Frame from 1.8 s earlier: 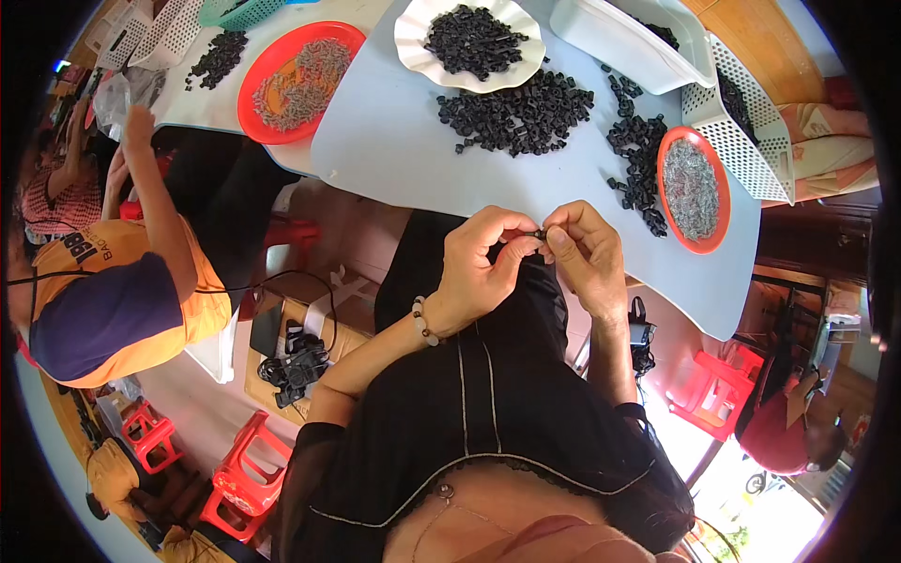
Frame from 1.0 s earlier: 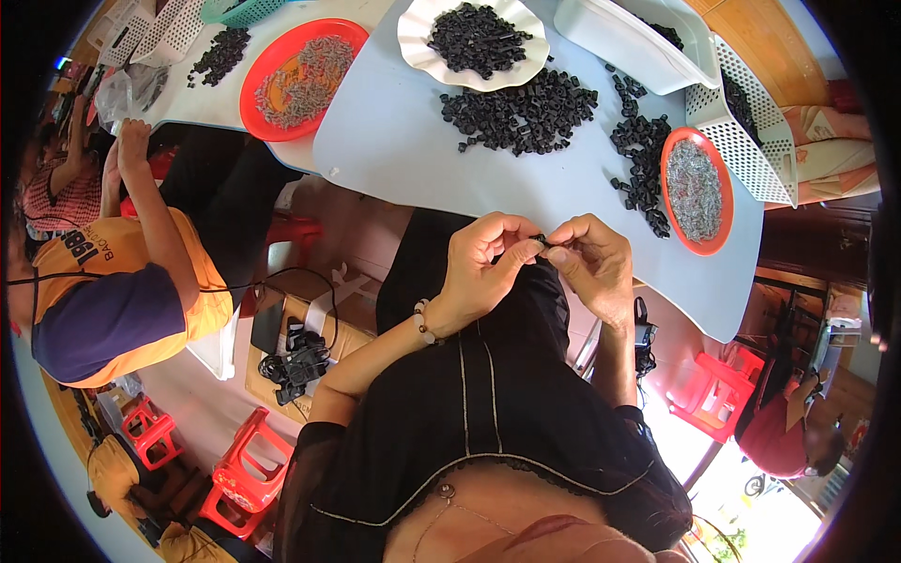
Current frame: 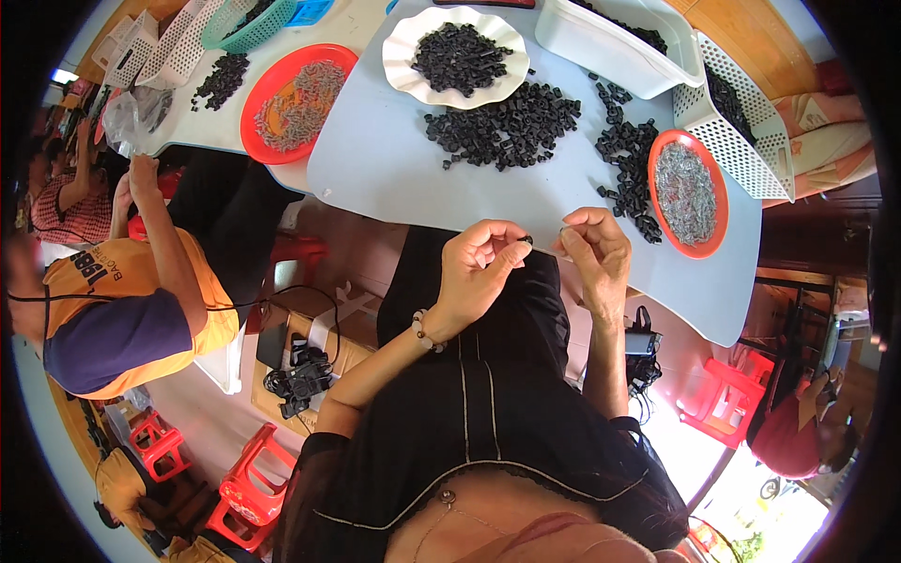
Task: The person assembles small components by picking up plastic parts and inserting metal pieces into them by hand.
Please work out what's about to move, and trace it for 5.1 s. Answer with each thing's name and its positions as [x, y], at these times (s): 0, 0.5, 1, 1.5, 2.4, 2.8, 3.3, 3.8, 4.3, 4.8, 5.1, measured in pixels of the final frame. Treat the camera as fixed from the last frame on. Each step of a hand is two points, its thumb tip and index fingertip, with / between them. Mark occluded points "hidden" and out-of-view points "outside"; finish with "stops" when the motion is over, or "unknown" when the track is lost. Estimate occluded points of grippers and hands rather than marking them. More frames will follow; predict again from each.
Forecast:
black plastic housing: [527, 241] [519, 224] [519, 222] [521, 221] [541, 254] [552, 274] [551, 271] [536, 225] [506, 203] [512, 203] [514, 205]
small black plastic cap: [565, 229] [589, 221] [594, 242] [569, 234] [554, 254] [560, 273] [558, 270] [548, 221] [538, 182] stops
left hand: [527, 247]/[526, 234] [520, 230]/[517, 222] [517, 229]/[516, 220] [519, 226]/[518, 218] [540, 260]/[538, 248] [543, 269]/[551, 261] [545, 268]/[548, 261] [534, 228]/[531, 221] [506, 211]/[505, 202] [514, 210]/[511, 199] [516, 212]/[513, 201]
right hand: [565, 235]/[567, 227] [591, 225]/[590, 211] [601, 240]/[597, 229] [578, 229]/[576, 223] [560, 258]/[561, 254] [559, 282]/[566, 277] [555, 274]/[560, 270] [549, 226]/[556, 228] [561, 162]/[558, 154] stops

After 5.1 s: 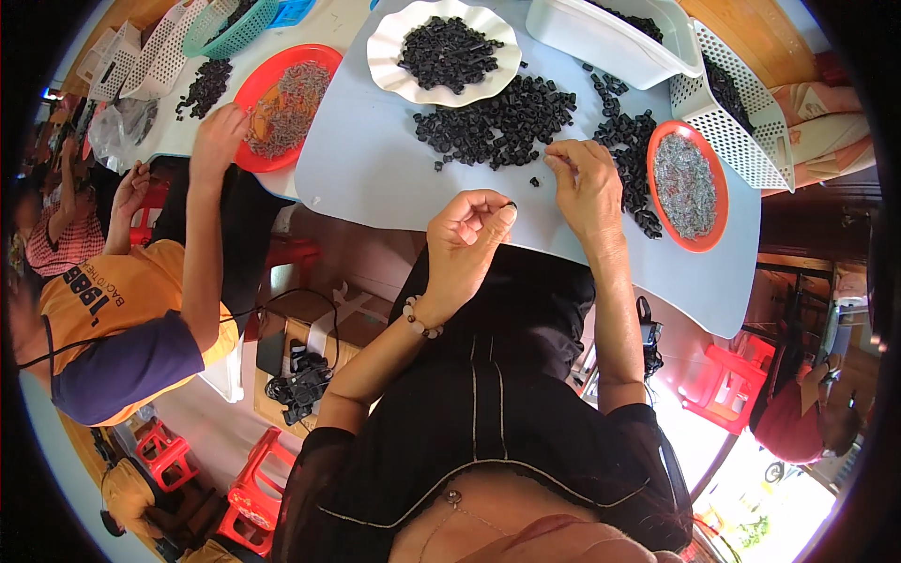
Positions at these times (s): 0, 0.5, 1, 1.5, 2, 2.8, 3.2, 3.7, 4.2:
black plastic housing: [510, 207] [537, 240] [551, 269] [550, 287] [561, 269] [554, 276] [571, 241] hidden hidden
small black plastic cap: [549, 155] [561, 244] [559, 270] [564, 270] [568, 271] [575, 249] [577, 238] hidden hidden
left hand: [512, 214]/[508, 203] [535, 248]/[534, 230] [542, 272]/[544, 260] [546, 282]/[548, 278] [554, 272]/[557, 260] [551, 274]/[558, 267] [565, 262]/[566, 241] [527, 238]/[533, 228] [530, 237]/[537, 228]
right hand: [556, 160]/[556, 152] [567, 246]/[566, 238] [562, 269]/[565, 266] [555, 289]/[563, 288] [593, 253]/[556, 251] [573, 275]/[540, 269] [583, 230]/[571, 234] [700, 103]/[705, 92] [561, 146]/[564, 137]

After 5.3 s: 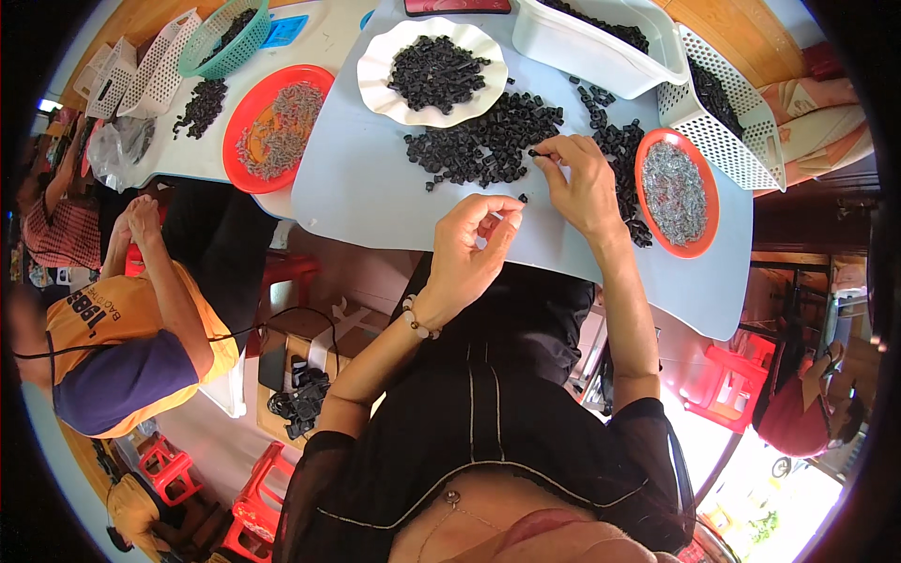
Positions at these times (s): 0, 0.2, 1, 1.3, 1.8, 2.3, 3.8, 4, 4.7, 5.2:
black plastic housing: [534, 152] [544, 187] [504, 225] [501, 228] [504, 231] stops
left hand: [517, 220]/[518, 208] [523, 216]/[521, 189] [504, 235]/[506, 221] [502, 236]/[505, 223] [504, 239]/[508, 225] stops
right hand: [544, 161]/[544, 148] [549, 196]/[547, 184] [565, 208]/[569, 195] [621, 125]/[612, 109] [611, 129]/[600, 109] [574, 135]/[574, 127] [545, 127]/[546, 113] [562, 128]/[560, 116] [552, 128]/[548, 118] [552, 134]/[545, 119]

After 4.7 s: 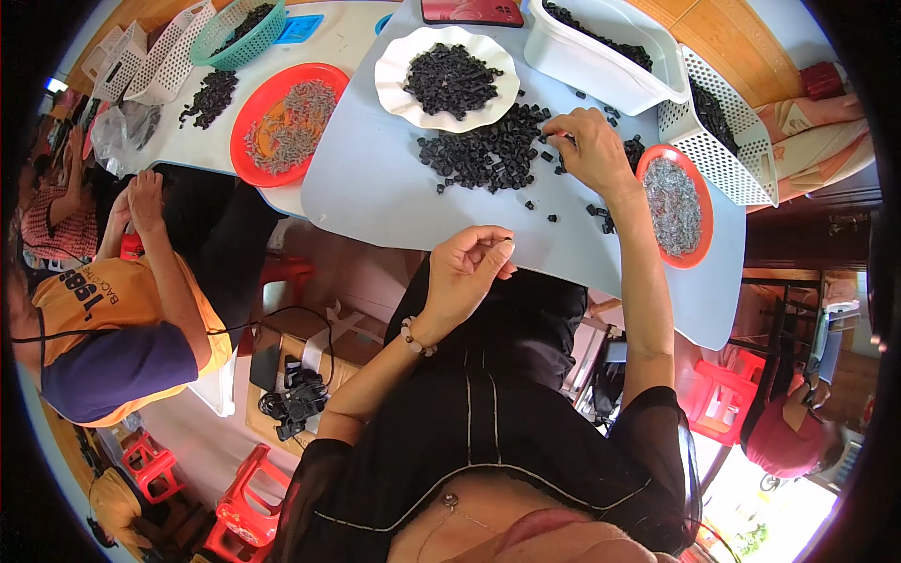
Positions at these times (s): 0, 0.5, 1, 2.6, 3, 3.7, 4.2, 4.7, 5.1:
black plastic housing: [508, 241] [508, 240] [539, 237] [557, 245] [533, 254] [537, 282] [548, 302] [523, 290] [514, 269]
tiny metal piece: hidden hidden hidden [594, 246] [542, 258] [541, 279] hidden hidden hidden
left hand: [508, 247]/[512, 236] [507, 247]/[511, 234] [539, 245]/[539, 235] [550, 253]/[552, 234] [528, 265]/[527, 246] [538, 292]/[537, 279] [545, 309]/[550, 302] [522, 297]/[527, 283] [513, 279]/[514, 263]
right hand: [556, 139]/[553, 130] [556, 145]/[551, 131] [684, 204]/[685, 196] [605, 237]/[606, 236] [550, 251]/[556, 251] [545, 280]/[549, 271] [549, 304]/[551, 288] [563, 254]/[565, 251] [564, 218]/[564, 210]

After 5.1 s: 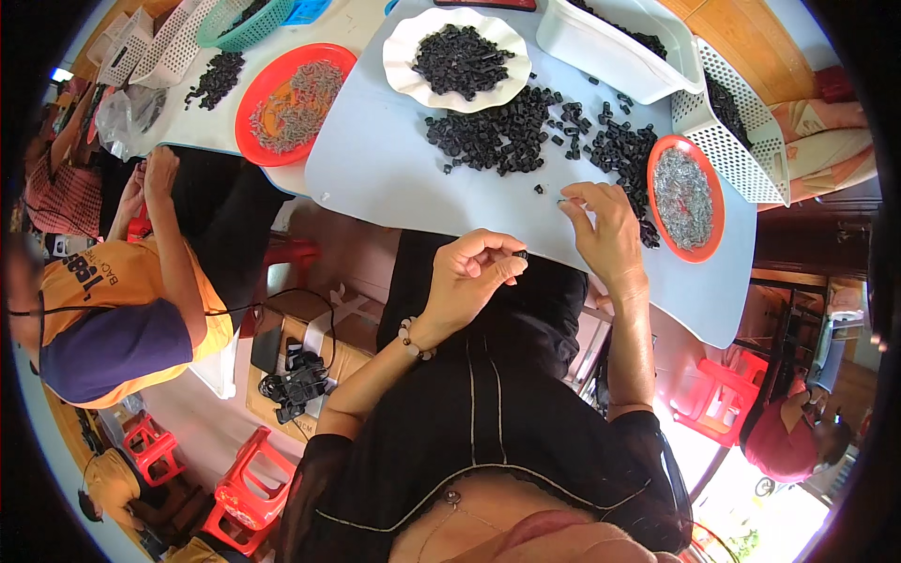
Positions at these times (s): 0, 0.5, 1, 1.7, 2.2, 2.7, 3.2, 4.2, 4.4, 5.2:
black plastic housing: [521, 255] [535, 254] [547, 268] [539, 280] [545, 260] [544, 268] hidden hidden hidden hidden
small black plastic cap: [562, 201] [558, 252] [554, 268] [552, 262] [550, 258] hidden hidden hidden hidden hidden
black plastic housing: hidden hidden hidden hidden hidden hidden hidden [571, 157] [570, 158] [559, 221]
left hand: [520, 264]/[521, 248] [530, 261]/[530, 242] [537, 273]/[537, 261] [529, 276]/[538, 267] [536, 263]/[538, 249] [540, 267]/[542, 253] [533, 262]/[531, 235] [524, 241]/[524, 238] [524, 239]/[526, 231] [550, 227]/[552, 219]
right hand: [573, 204]/[574, 197] [562, 251]/[567, 245] [554, 272]/[559, 267] [541, 282]/[550, 279] [568, 249]/[535, 252] [553, 262]/[533, 260] [663, 151]/[661, 141] [585, 168]/[586, 154] [580, 167]/[582, 154] [565, 212]/[557, 211]

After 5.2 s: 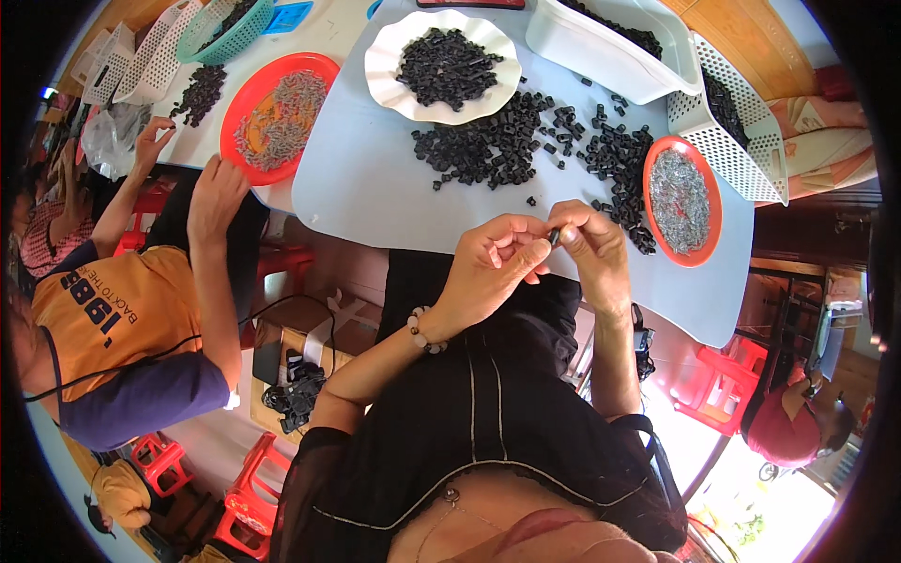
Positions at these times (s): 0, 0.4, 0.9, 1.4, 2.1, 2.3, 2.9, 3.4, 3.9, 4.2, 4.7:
small black plastic cap: [531, 201] [531, 201] [552, 197] hidden hidden hidden hidden hidden hidden hidden hidden
black plastic housing: [553, 236] [515, 236] [513, 236] [521, 241] [541, 252] [541, 254] [541, 254] [535, 255] [544, 245] stops
tiny metal piece: hidden hidden hidden hidden hidden hidden hidden hidden [611, 221] [569, 249] [548, 255]
left hand: [544, 245]/[546, 234] [512, 244]/[519, 230] [504, 237]/[514, 227] [520, 251]/[525, 234] [541, 262]/[545, 246] [541, 263]/[545, 249] [541, 264]/[543, 249] [538, 262]/[540, 247] [530, 241]/[544, 237] [529, 249]/[541, 238] [519, 240]/[533, 236]
right hand: [560, 227]/[551, 226] [546, 220]/[545, 202] [558, 202]/[560, 192] [579, 165]/[584, 160] [685, 210]/[688, 201] [685, 191]/[689, 179] [687, 178]/[690, 172] [688, 184]/[688, 180] [618, 231]/[620, 220] [570, 256]/[574, 242] [552, 263]/[557, 253]

